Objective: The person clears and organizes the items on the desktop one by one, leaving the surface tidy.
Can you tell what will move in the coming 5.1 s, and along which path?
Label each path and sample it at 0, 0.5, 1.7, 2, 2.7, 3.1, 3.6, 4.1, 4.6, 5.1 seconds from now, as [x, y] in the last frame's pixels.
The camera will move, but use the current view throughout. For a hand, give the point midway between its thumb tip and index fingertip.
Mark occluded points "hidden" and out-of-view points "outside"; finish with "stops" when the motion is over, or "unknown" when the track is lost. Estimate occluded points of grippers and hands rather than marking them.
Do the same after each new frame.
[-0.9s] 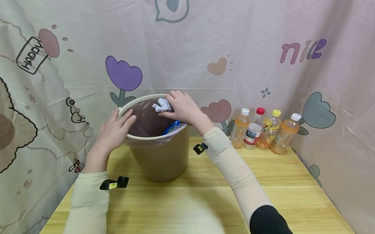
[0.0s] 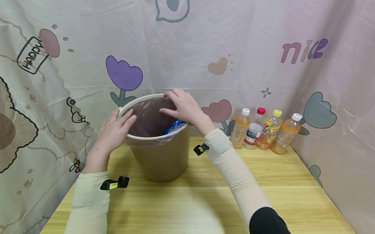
right hand: [158, 104] [169, 102] [209, 123] [212, 129] [214, 139] [214, 139] [215, 139] [219, 137] [218, 139] [215, 140]

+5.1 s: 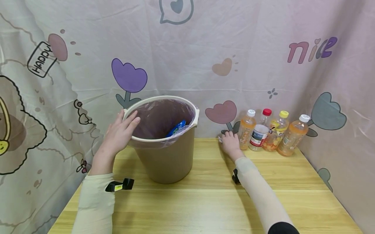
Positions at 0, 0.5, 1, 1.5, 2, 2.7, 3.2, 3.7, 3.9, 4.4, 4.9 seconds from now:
crumpled printed paper ball: [221, 139] [220, 139] [220, 137] [219, 136] [220, 135] [222, 132] [222, 129] [218, 125] [216, 124] [209, 120] [202, 115]
right hand: [219, 141] [218, 140] [217, 140] [217, 139] [218, 137] [220, 132] [220, 129] [217, 126] [215, 124] [208, 119] [201, 113]

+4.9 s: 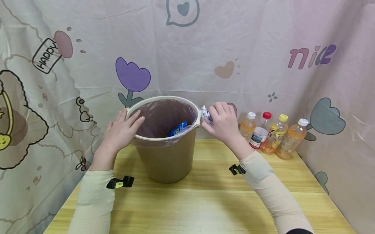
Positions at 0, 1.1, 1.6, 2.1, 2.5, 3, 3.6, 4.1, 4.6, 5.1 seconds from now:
crumpled printed paper ball: [206, 115] [189, 106] [180, 104] [173, 99] [168, 99] [166, 106] [165, 111] [164, 122] hidden hidden
right hand: [204, 114] [186, 105] [176, 104] [169, 99] [165, 98] [164, 106] [162, 112] stops

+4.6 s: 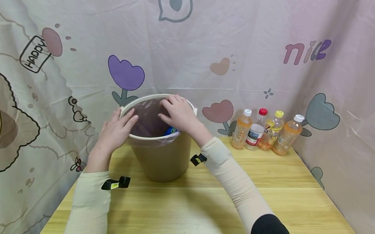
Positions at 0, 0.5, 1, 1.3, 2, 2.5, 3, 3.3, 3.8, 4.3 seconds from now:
right hand: [156, 110] [158, 110] [161, 112] [165, 112] [179, 115] [191, 116] [206, 119] [216, 121] [233, 127] [244, 128]

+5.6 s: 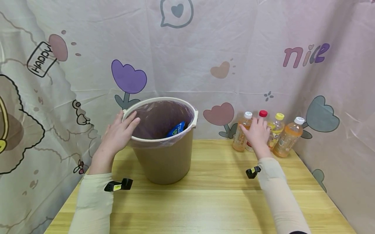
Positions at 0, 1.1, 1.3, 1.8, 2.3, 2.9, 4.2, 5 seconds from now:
white-capped orange drink bottle: [242, 132] [240, 132] [240, 133] [239, 134] [238, 136] [236, 138] [232, 136] [228, 133]
right hand: [245, 122] [242, 124] [241, 124] [240, 127] [237, 132] [234, 135] [229, 134] [224, 130]

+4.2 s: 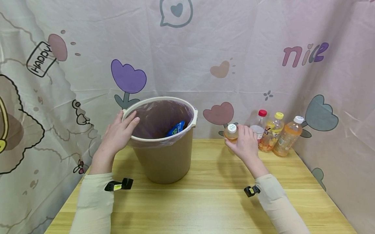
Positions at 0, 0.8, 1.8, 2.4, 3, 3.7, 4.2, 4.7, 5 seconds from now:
white-capped orange drink bottle: [232, 135] [227, 131] [221, 122] [215, 115] [209, 107] [195, 107] [187, 112] [184, 115] [183, 116]
right hand: [229, 133] [224, 130] [218, 123] [213, 116] [208, 112] [196, 113] [189, 118] [187, 122] [185, 122]

